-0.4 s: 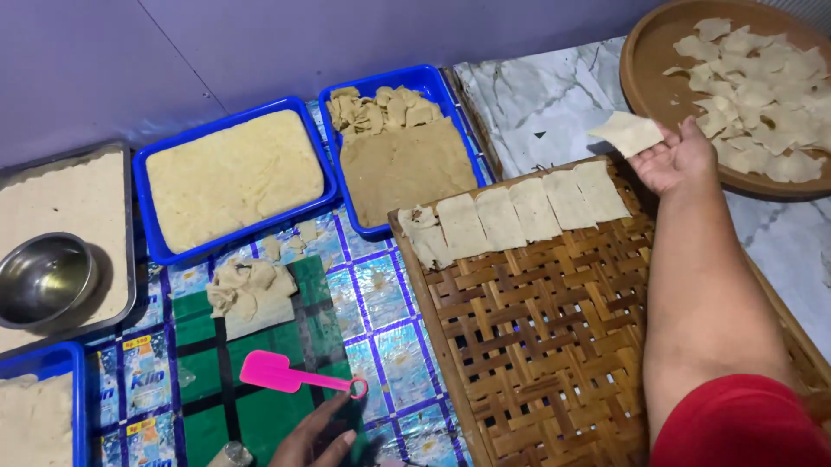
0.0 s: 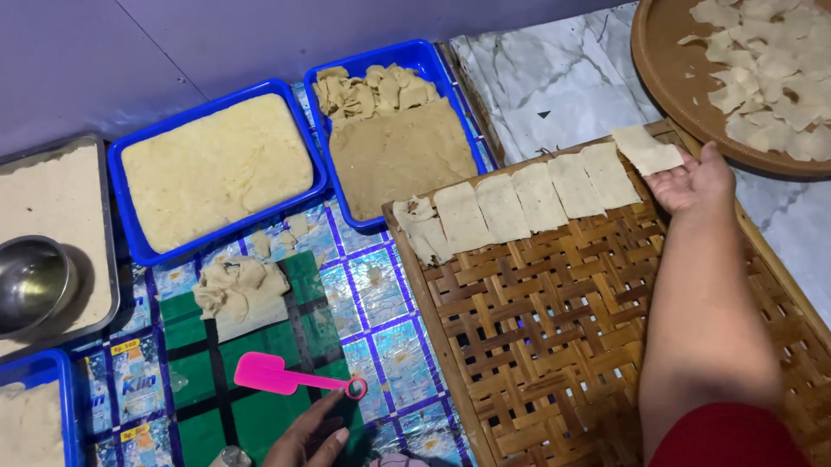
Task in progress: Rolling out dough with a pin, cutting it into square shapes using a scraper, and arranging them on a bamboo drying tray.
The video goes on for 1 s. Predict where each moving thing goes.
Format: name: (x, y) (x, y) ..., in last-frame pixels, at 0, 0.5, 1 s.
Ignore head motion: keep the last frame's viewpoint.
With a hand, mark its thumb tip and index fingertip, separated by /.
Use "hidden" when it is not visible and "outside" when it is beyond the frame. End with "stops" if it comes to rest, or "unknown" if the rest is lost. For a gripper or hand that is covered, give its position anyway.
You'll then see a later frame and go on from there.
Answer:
thin square dough sheet: (647, 149) (644, 162) (643, 167)
right hand: (715, 147)/(676, 146) (707, 150)/(668, 158) (691, 148)/(665, 162)

